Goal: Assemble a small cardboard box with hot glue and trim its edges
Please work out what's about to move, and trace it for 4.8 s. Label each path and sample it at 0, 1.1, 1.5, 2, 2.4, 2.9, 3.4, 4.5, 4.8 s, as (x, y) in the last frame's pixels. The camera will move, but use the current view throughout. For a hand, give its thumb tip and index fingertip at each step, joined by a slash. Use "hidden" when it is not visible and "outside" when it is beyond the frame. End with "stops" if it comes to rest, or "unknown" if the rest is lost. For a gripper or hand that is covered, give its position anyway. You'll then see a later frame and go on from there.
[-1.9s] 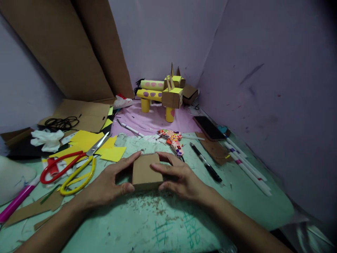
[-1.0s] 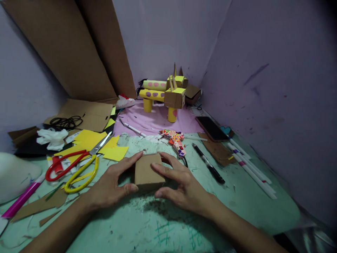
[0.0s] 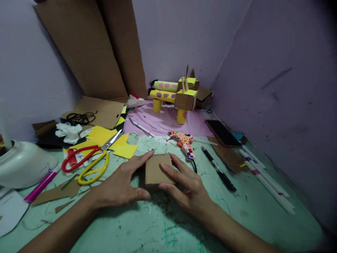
small brown cardboard box: (159, 172) (159, 172) (159, 171) (159, 172) (152, 173) (154, 175) (154, 176) (150, 165) (161, 171)
left hand: (154, 196)/(153, 151) (159, 185)/(155, 153) (157, 183)/(153, 153) (156, 187)/(152, 155) (149, 163)/(150, 158) (150, 167)/(152, 159) (150, 170)/(152, 160) (139, 150)/(154, 152) (147, 158)/(151, 151)
right hand: (161, 186)/(159, 165) (162, 184)/(165, 154) (161, 185)/(167, 152) (160, 189)/(165, 157) (153, 157)/(156, 148) (158, 160)/(157, 151) (159, 164)/(158, 150) (156, 188)/(156, 140) (162, 161)/(159, 149)

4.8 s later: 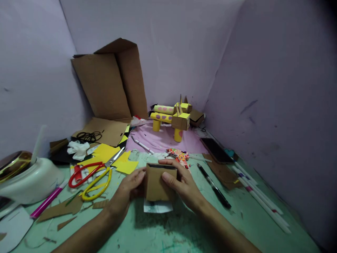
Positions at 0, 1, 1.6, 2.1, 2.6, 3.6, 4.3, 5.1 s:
small brown cardboard box: (160, 186) (154, 192) (158, 186) (158, 187) (157, 187) (157, 188) (159, 179) (155, 194)
left hand: (148, 172)/(151, 167) (151, 196)/(150, 179) (147, 195)/(152, 182) (146, 198)/(150, 185) (146, 199)/(150, 187) (149, 193)/(154, 179) (144, 193)/(147, 166) (151, 234)/(158, 185)
right hand: (161, 175)/(158, 165) (157, 192)/(160, 165) (162, 190)/(167, 164) (161, 195)/(168, 165) (159, 197)/(168, 166) (159, 193)/(157, 177) (163, 195)/(170, 158) (165, 209)/(159, 193)

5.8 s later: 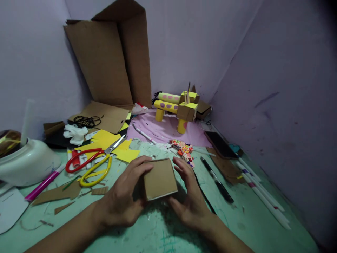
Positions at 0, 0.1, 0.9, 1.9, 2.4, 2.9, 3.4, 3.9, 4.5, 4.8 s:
small brown cardboard box: (160, 180) (160, 180) (164, 181) (161, 184) (163, 183) (163, 183) (158, 183) (161, 187) (159, 181) (158, 180)
left hand: (144, 193)/(153, 167) (143, 193)/(152, 167) (138, 190)/(151, 166) (150, 197)/(160, 184) (152, 193)/(165, 186) (154, 195)/(168, 186) (154, 196)/(158, 169) (152, 207)/(159, 185) (152, 195)/(156, 182) (152, 194)/(156, 182)
right hand: (166, 196)/(175, 162) (164, 202)/(174, 162) (159, 198)/(161, 178) (165, 208)/(165, 185) (166, 202)/(164, 187) (167, 201)/(163, 189) (169, 199)/(163, 188) (172, 205)/(170, 203) (171, 194)/(170, 192) (170, 193)/(170, 193)

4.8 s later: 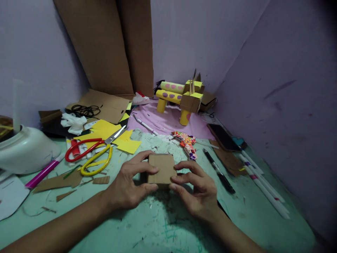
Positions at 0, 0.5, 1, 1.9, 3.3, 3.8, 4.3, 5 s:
small brown cardboard box: (161, 171) (153, 162) (155, 167) (158, 161) (164, 175) (164, 172) stops
left hand: (155, 184)/(158, 172) (144, 151)/(145, 148) (151, 157)/(150, 154) (148, 159)/(146, 149) (154, 188)/(153, 156) (161, 187)/(162, 153) (157, 186)/(160, 153) (157, 186)/(164, 190)
right hand: (173, 184)/(173, 183) (197, 158)/(183, 149) (154, 183)/(167, 144) (162, 192)/(166, 145) (158, 209)/(164, 153) (162, 192)/(170, 148) (173, 185)/(173, 178) (172, 184)/(172, 181)

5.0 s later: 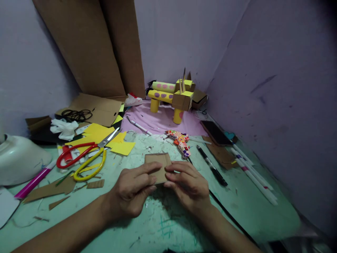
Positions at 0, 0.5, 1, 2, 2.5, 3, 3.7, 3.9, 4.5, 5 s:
small brown cardboard box: (158, 169) (158, 168) (155, 177) (158, 194) (157, 173) (153, 163) (157, 173) (156, 173) (154, 176) (157, 180)
left hand: (151, 186)/(157, 189) (154, 184)/(148, 150) (148, 201)/(149, 158) (151, 214)/(162, 176) (151, 190)/(153, 152) (143, 157)/(152, 158) (149, 167)/(156, 156) (149, 169)/(157, 158) (151, 168)/(151, 152) (153, 180)/(151, 154)
right hand: (166, 182)/(164, 179) (161, 186)/(168, 161) (161, 211)/(165, 153) (174, 220)/(162, 174) (157, 197)/(164, 154) (151, 172)/(153, 146) (145, 184)/(157, 156) (146, 187)/(158, 156) (158, 167)/(159, 157) (170, 166)/(169, 152)

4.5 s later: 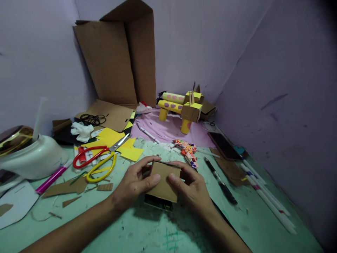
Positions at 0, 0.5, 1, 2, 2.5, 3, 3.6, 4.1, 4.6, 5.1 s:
small brown cardboard box: (162, 185) (166, 189) (164, 182) (155, 195) (159, 210) (162, 209) (158, 207) (158, 205) (158, 204) (162, 192)
colorful patterned hot glue gun: (187, 149) (187, 149) (187, 149) (216, 177) (193, 182) (190, 183) (195, 186) (201, 192) (205, 195) (202, 150)
left hand: (161, 176)/(160, 160) (162, 189)/(160, 162) (160, 191)/(157, 158) (159, 176)/(157, 171) (168, 188)/(165, 197) (168, 188)/(158, 198) (166, 183)/(160, 195) unknown
right hand: (167, 175)/(167, 166) (179, 176)/(177, 161) (187, 164)/(193, 165) (208, 193)/(204, 194) (195, 200)/(183, 188) (192, 200)/(182, 181) (196, 201)/(185, 184) (203, 209)/(194, 192) (208, 211)/(196, 194) (198, 161)/(200, 169)

